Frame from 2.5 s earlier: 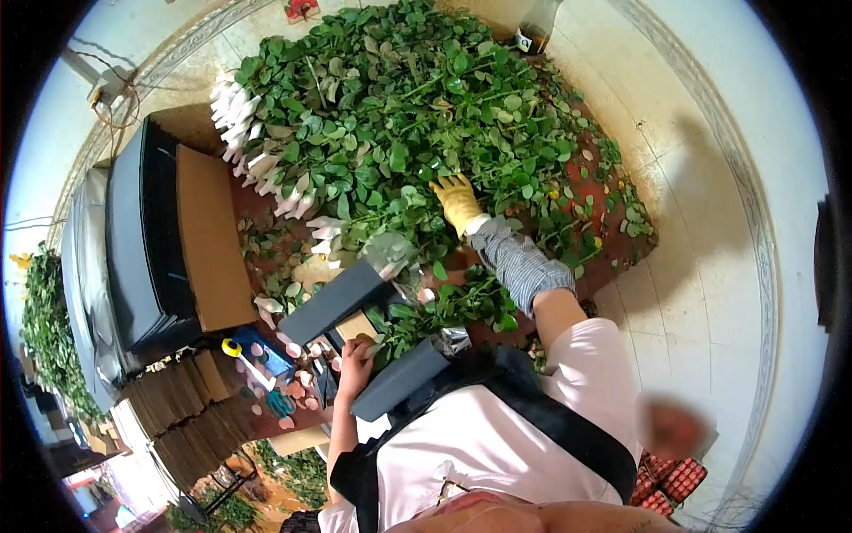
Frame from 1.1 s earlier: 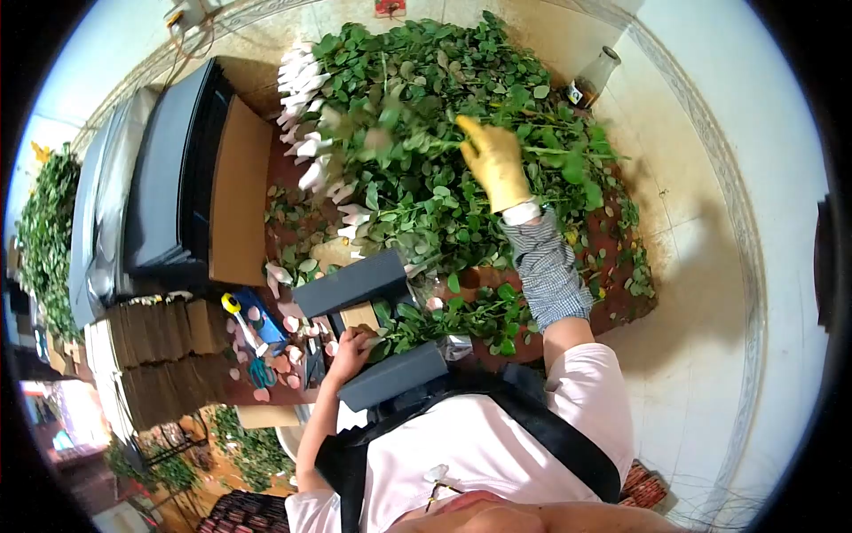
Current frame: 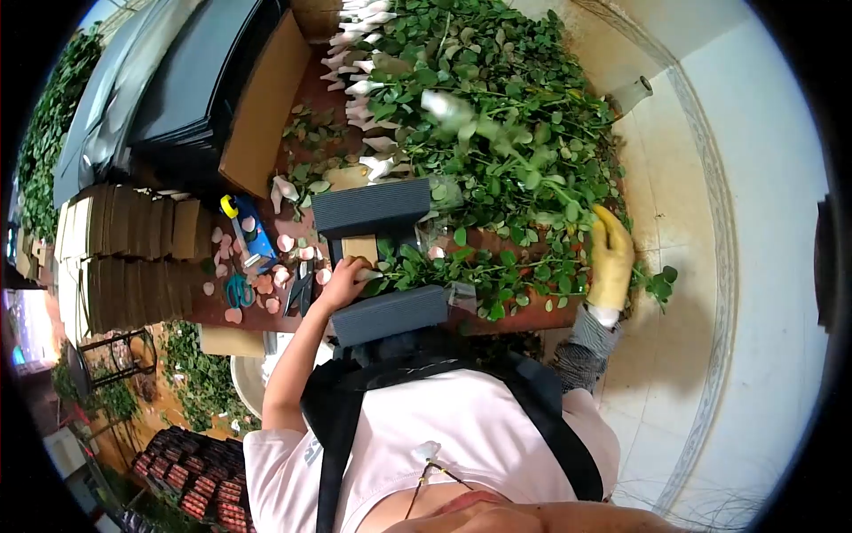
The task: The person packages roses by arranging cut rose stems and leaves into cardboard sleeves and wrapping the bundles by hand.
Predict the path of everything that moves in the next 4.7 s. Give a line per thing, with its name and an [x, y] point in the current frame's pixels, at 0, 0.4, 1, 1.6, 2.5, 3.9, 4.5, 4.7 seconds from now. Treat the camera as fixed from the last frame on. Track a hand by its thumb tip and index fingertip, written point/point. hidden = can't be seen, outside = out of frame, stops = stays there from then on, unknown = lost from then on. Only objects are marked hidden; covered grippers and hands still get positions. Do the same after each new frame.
leafy rose stem with netted bud: [532, 173] [459, 261] [466, 259] [466, 259] hidden hidden hidden hidden
leafy rose stem with netted bud: hidden hidden hidden [457, 81] [464, 248] [458, 259] hidden hidden
leafy rose stem with netted bud: hidden hidden hidden hidden hidden [503, 77] [446, 244] [448, 247]
right hand: [599, 223]/[601, 209] [503, 259]/[500, 253] [505, 234]/[512, 212] [485, 99]/[483, 80] [473, 247]/[466, 241] [518, 75]/[514, 65] [470, 248]/[466, 246] [461, 260]/[458, 255]

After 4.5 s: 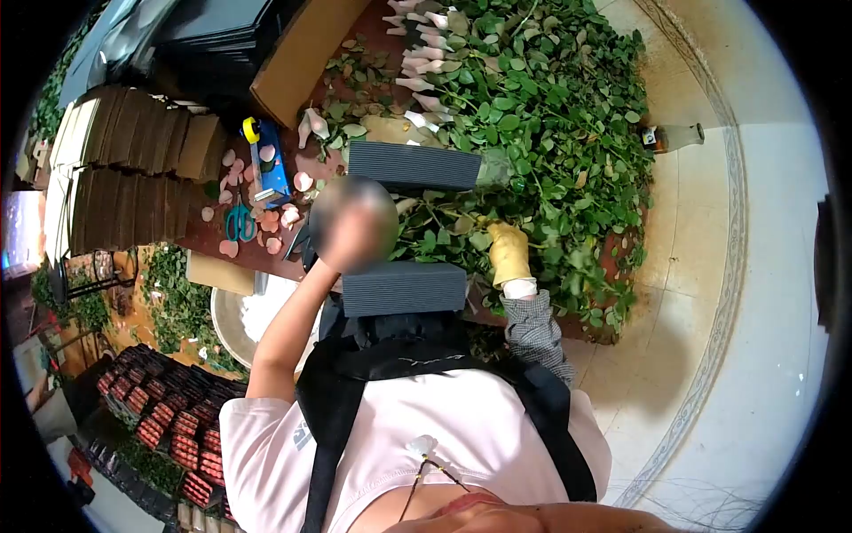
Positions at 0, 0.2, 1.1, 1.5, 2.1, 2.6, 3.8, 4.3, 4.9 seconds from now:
leafy rose stem with netted bud: hidden hidden [530, 189] [537, 190] [705, 200] [556, 168] hidden hidden hidden
white mesh bud sleeve: hidden hidden hidden hidden hidden hidden [371, 251] [312, 219] hidden
white mesh bud sleeve: hidden hidden hidden hidden hidden hidden [380, 237] [380, 237] [326, 228]
left hand: [372, 240]/[376, 214] [379, 242]/[380, 216] [368, 236]/[380, 202] [382, 241]/[388, 197] [380, 243]/[378, 199] [380, 240]/[379, 201] [370, 255]/[356, 254] [316, 218]/[316, 228] [323, 219]/[322, 219]
right hand: [495, 237]/[492, 233] [481, 245]/[479, 239] [517, 232]/[526, 224] [544, 204]/[551, 198] [680, 254]/[693, 245] [595, 209]/[609, 192] [394, 258]/[403, 253] [395, 240]/[400, 234] [386, 233]/[392, 222]

